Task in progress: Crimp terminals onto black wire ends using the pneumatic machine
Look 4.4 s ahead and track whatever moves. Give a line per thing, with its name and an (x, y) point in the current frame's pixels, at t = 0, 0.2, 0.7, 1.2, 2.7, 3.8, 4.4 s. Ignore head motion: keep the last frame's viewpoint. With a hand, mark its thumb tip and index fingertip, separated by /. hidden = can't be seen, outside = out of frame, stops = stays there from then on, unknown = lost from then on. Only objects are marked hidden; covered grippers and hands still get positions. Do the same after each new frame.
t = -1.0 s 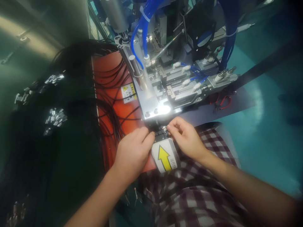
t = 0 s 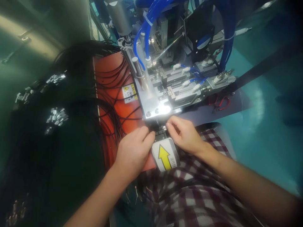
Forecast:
black cable with metal connector: (159, 133) (159, 133) (159, 132) (158, 132) (156, 132) (150, 135) (150, 135)
left hand: (150, 136)/(152, 136) (149, 136)/(152, 136) (149, 135)/(152, 135) (148, 135)/(152, 134) (146, 137)/(151, 135) (127, 147)/(133, 139) (126, 151)/(135, 140)

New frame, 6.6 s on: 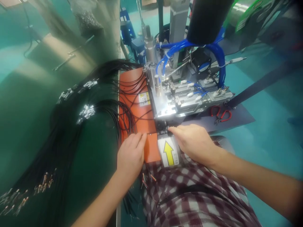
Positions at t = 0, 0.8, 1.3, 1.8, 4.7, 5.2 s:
small bunch of black cables: (133, 85) (133, 85) (133, 85) (133, 85) hidden (55, 43)
right hand: (179, 134)/(171, 131) (193, 170)/(194, 174) stops

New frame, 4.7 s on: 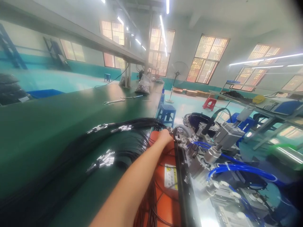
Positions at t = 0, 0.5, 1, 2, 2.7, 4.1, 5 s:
small bunch of black cables: hidden (143, 114) outside outside outside outside outside

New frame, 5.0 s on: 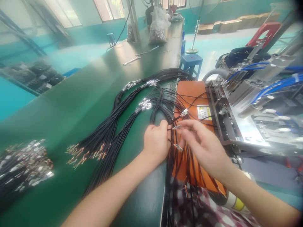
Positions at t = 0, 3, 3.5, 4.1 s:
black cable with stripped end: hidden (224, 166) (253, 188) (255, 173)
left hand: (167, 128)/(168, 132) (222, 174)/(223, 174) (258, 197)/(253, 201) (259, 179)/(256, 180)

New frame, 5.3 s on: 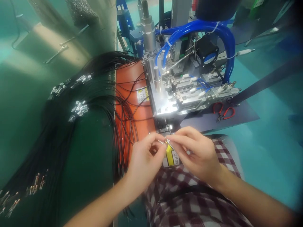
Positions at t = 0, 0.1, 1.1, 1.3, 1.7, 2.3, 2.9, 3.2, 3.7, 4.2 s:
black cable with stripped end: (163, 143) (163, 142) (162, 138) (162, 138) (165, 142) (166, 141) (165, 140) (165, 140) (166, 140) (162, 135)
left hand: (166, 145)/(166, 145) (166, 145)/(166, 145) (162, 139)/(160, 136) (162, 139)/(164, 143) (167, 145)/(164, 149) (167, 140)/(164, 147) (167, 141)/(165, 147) (168, 140)/(166, 145) (168, 140)/(165, 141) (164, 133)/(161, 139)
right hand: (176, 142)/(168, 138) (175, 143)/(168, 138) (165, 131)/(165, 136) (164, 133)/(165, 138) (169, 135)/(166, 139) (168, 138)/(173, 145) (176, 142)/(167, 139) (177, 144)/(167, 142) (170, 142)/(171, 141) (166, 135)/(171, 140)

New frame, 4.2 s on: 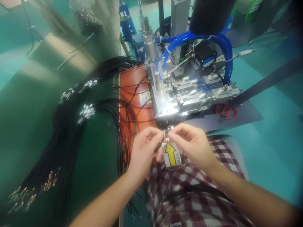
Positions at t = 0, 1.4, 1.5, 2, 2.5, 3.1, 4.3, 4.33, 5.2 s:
black cable with stripped end: (164, 136) (169, 139) stops
left hand: (165, 133)/(163, 140) (169, 138)/(169, 141) (170, 139)/(168, 142) (172, 143)/(170, 148) stops
right hand: (167, 135)/(172, 140) (170, 141)/(175, 146) (171, 142)/(175, 145) (172, 137)/(174, 143) (174, 136)/(174, 140) (172, 139)/(176, 145) (177, 144)/(177, 146) (175, 143)/(177, 147) (173, 139)/(174, 143)

